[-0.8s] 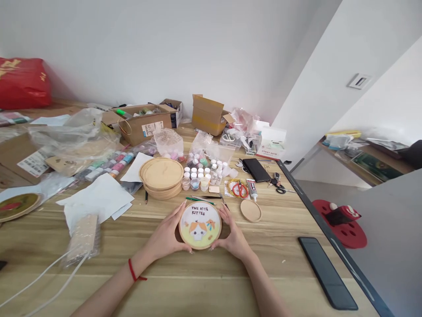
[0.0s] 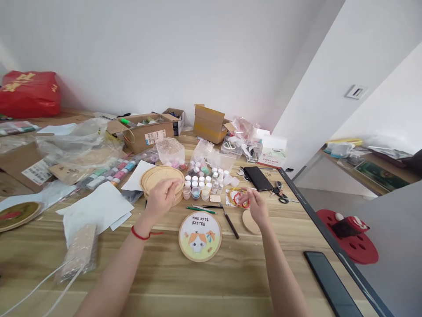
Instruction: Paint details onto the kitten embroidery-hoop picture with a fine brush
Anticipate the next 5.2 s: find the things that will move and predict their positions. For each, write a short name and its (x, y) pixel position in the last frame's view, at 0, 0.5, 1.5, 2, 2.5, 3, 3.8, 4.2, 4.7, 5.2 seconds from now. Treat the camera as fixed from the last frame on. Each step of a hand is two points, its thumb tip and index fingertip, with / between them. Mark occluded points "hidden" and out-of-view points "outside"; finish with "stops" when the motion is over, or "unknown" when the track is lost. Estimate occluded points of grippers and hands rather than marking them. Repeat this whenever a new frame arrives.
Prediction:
small white spray bottle: (232, 181) (232, 181) (232, 181) (229, 180) (222, 178) (224, 174) (212, 187) stops
left hand: (175, 184)/(181, 185) (158, 164)/(161, 159) (171, 165)/(171, 161) (171, 166)/(171, 162) (177, 165)/(178, 164) (203, 186)/(203, 166) (218, 209)/(215, 163) (219, 209)/(215, 164) (218, 206)/(213, 166) (217, 207)/(212, 167)
right hand: (249, 191)/(238, 195) (233, 182)/(234, 174) (236, 181)/(232, 179) (236, 182)/(232, 174) (224, 176)/(222, 174) (235, 167)/(235, 164) (218, 173)/(216, 162) (217, 174)/(216, 162) stops

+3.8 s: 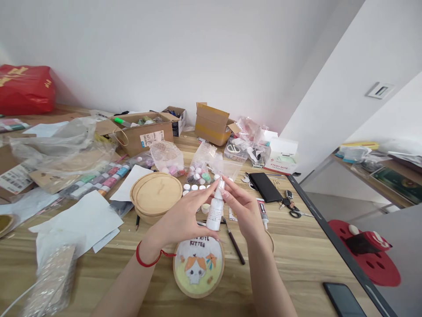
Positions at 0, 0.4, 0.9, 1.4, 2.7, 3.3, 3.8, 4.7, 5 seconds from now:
small white spray bottle: (216, 208) (215, 209) (214, 208) (213, 209) (213, 207) (214, 206) (214, 206) (242, 182) (231, 186)
left hand: (223, 241)/(220, 179) (224, 242)/(220, 180) (223, 238)/(217, 181) (222, 239)/(216, 182) (221, 233)/(218, 180) (218, 229)/(219, 179) (219, 230)/(220, 182) (208, 211)/(205, 171) (198, 196)/(197, 171)
right hand: (223, 193)/(221, 176) (222, 194)/(221, 177) (219, 194)/(218, 177) (218, 194)/(217, 178) (218, 194)/(219, 174) (220, 193)/(218, 177) (219, 194)/(218, 180) (245, 181)/(250, 178) (234, 184)/(237, 181)

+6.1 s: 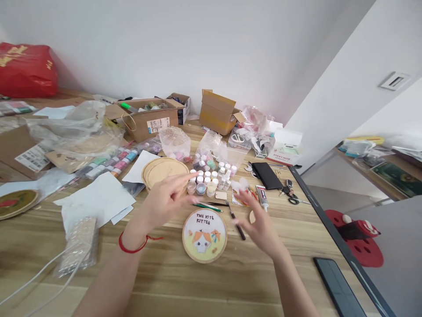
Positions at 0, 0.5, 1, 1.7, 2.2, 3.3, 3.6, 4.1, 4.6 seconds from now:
round kitten picture in wooden hoop: (204, 235) (204, 235) (210, 233) (202, 243) (205, 238) (203, 235) (204, 241) (204, 238) (205, 232)
left hand: (195, 200)/(197, 177) (193, 273)/(186, 216) (200, 264)/(190, 210) (190, 276)/(182, 218) (193, 269)/(184, 214) (194, 265)/(182, 212) (195, 268)/(179, 212) (194, 265)/(178, 211) (193, 261)/(178, 209)
right hand: (233, 222)/(238, 193) (213, 271)/(229, 220) (216, 261)/(243, 216) (208, 274)/(232, 224) (213, 268)/(236, 220) (212, 264)/(231, 217) (213, 266)/(231, 219) (212, 264)/(227, 220) (212, 260)/(231, 217)

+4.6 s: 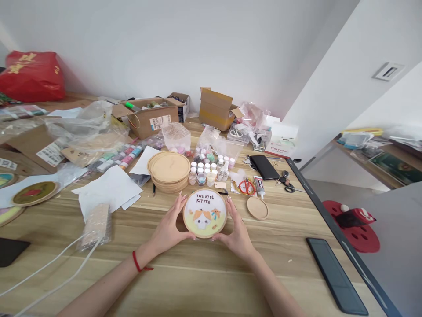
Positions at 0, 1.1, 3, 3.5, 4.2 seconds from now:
left hand: (195, 239)/(180, 194) (195, 244)/(189, 200) (189, 275)/(217, 249) (187, 251)/(206, 208) (186, 265)/(212, 237)

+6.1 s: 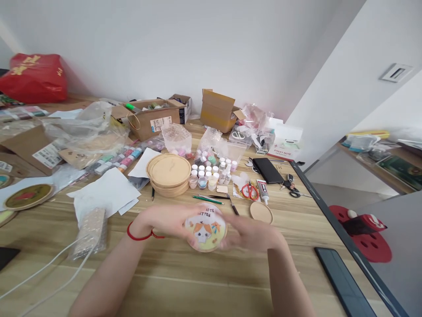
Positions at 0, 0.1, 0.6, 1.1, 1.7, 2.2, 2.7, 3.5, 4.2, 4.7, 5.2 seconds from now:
round kitten picture in wooden hoop: (205, 227) (205, 227) (205, 227) (205, 227) (205, 227) (207, 223) (209, 226) (205, 227) (207, 223) (209, 220) (208, 219)
left hand: (197, 249)/(211, 211) (195, 239)/(204, 199) (186, 277)/(210, 246) unknown
right hand: (220, 245)/(213, 215) (225, 222)/(227, 198) (222, 252)/(213, 230) (218, 256)/(208, 235) (218, 261)/(229, 210) (215, 250)/(236, 207) (218, 253)/(241, 208) (215, 252)/(231, 210) (216, 252)/(234, 205) (218, 248)/(237, 203) (218, 247)/(235, 203)

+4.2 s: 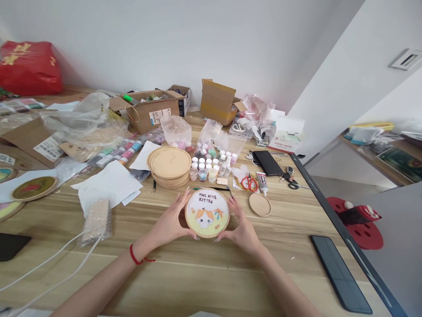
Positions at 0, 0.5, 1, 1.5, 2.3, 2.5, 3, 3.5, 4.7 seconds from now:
dark-handled fine painting tool: (232, 195) (232, 195) (232, 195) (232, 195) (232, 195) (232, 195) (237, 202) (233, 218) (217, 235)
left hand: (199, 239)/(189, 188) (199, 235)/(190, 186) (199, 235)/(190, 188) (197, 237)/(190, 189) (196, 238)/(192, 194) (196, 239)/(192, 195) (197, 238)/(193, 196) (197, 218)/(197, 200) (187, 190)/(190, 196)
right hand: (216, 239)/(234, 196) (218, 235)/(236, 193) (217, 234)/(234, 194) (216, 237)/(232, 197) (216, 236)/(227, 199) (225, 218)/(232, 196) (239, 204)/(240, 201) (244, 207)/(243, 211) (227, 226)/(230, 230)

